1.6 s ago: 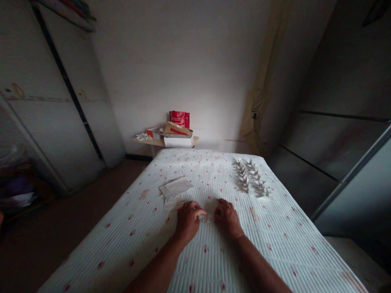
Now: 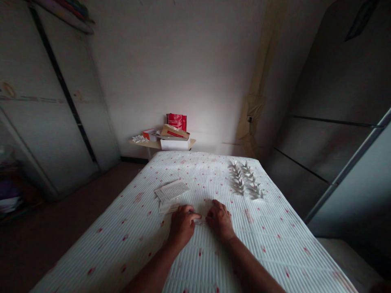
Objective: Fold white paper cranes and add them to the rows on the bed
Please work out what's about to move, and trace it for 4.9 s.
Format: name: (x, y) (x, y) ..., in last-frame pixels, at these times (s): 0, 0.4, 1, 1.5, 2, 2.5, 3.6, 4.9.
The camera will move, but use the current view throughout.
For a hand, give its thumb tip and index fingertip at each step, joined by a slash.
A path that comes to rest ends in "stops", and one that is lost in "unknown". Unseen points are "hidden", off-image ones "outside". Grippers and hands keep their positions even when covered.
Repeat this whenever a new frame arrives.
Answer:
left hand: (191, 221)/(201, 217) (188, 225)/(203, 217) (200, 224)/(201, 228) (196, 223)/(199, 228) (195, 223)/(197, 225) (195, 222)/(196, 223) (195, 221)/(200, 224) (201, 225)/(204, 229)
right hand: (210, 217)/(208, 216) (211, 218)/(208, 216) (208, 226)/(204, 225) (207, 223)/(204, 225) (207, 221)/(204, 222) (208, 222)/(206, 222) (208, 216)/(200, 219) (209, 227)/(205, 223)

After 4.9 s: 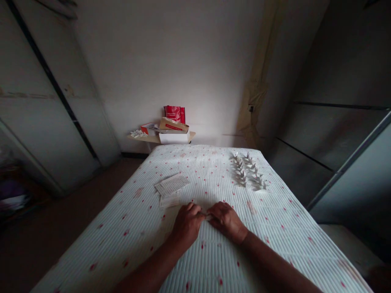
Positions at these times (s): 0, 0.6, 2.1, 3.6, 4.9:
left hand: (203, 218)/(205, 221) (204, 220)/(204, 223) (200, 217)/(203, 213) (200, 218)/(203, 216) (200, 216)/(203, 219)
right hand: (211, 220)/(207, 216) (211, 218)/(210, 222) (217, 216)/(214, 211) (212, 216)/(209, 220) (207, 217)/(209, 221)

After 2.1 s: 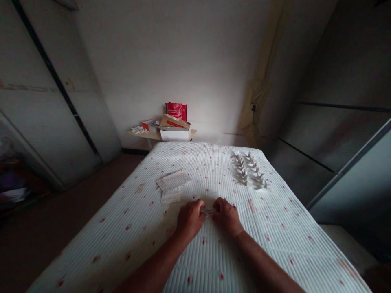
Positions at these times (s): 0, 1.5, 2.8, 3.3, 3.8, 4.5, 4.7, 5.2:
right hand: (218, 214)/(214, 209) (212, 213)/(210, 216) (208, 214)/(210, 218) (209, 216)/(212, 220) (210, 213)/(210, 216) stops

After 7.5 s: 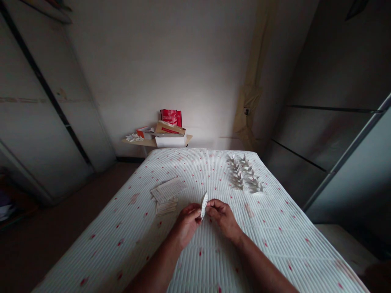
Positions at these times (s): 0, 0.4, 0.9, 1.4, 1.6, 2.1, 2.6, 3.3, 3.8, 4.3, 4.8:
partly folded white paper crane: (204, 206) (205, 208) (203, 210) (202, 209) (202, 208) (201, 210) (201, 211) (201, 213) (205, 216) (204, 215) (204, 219)
left hand: (201, 210)/(202, 210) (203, 211)/(203, 209) (205, 212)/(204, 211) (204, 211)/(201, 213) (203, 211)/(202, 213) (203, 214)/(203, 210) (204, 213)/(203, 214) (203, 210)/(201, 213) (203, 217)/(202, 210) (203, 214)/(199, 216) (201, 218)/(203, 215)
right hand: (207, 208)/(206, 212) (208, 209)/(209, 214) (207, 211)/(208, 216) (204, 213)/(205, 216) (204, 215)/(204, 215) (206, 214)/(207, 215) (204, 215)/(207, 217) (203, 212)/(206, 219) (211, 212)/(210, 213) (207, 212)/(208, 214) (208, 215)/(208, 216)

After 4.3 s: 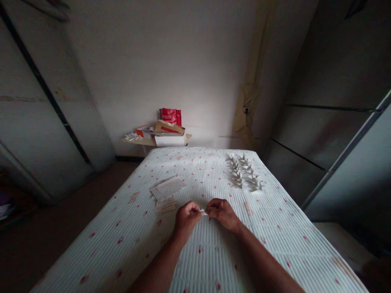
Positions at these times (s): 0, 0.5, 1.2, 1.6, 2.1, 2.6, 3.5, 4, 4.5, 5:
left hand: (202, 212)/(198, 214) (200, 216)/(202, 213) (200, 223)/(201, 229) (200, 223)/(202, 227) (200, 223)/(200, 228) (200, 223)/(201, 227) (199, 223)/(203, 224) (198, 223)/(203, 223) (199, 223)/(204, 222) (200, 223)/(205, 225)
right hand: (207, 211)/(208, 213) (208, 213)/(207, 214) (209, 212)/(207, 205) (206, 213)/(208, 204) (209, 206)/(209, 203) (208, 210)/(208, 205) (216, 206)/(213, 203) (211, 213)/(207, 215) (209, 214)/(206, 212) (208, 215)/(207, 211)

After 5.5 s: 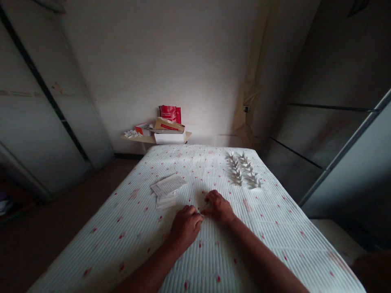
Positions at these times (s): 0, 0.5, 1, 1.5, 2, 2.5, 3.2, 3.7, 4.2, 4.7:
left hand: (198, 221)/(202, 224) (194, 232)/(200, 232) (196, 223)/(202, 222) (193, 230)/(199, 228) (198, 232)/(206, 228) (198, 233)/(206, 228) (187, 228)/(201, 214) (196, 222)/(205, 216) (199, 217)/(204, 219) (200, 212)/(203, 216)
right hand: (205, 212)/(206, 203) (204, 213)/(206, 203) (205, 213)/(206, 204) (204, 213)/(206, 203) (205, 216)/(205, 200) (205, 214)/(205, 199) (215, 208)/(210, 206) (208, 215)/(201, 214) stops

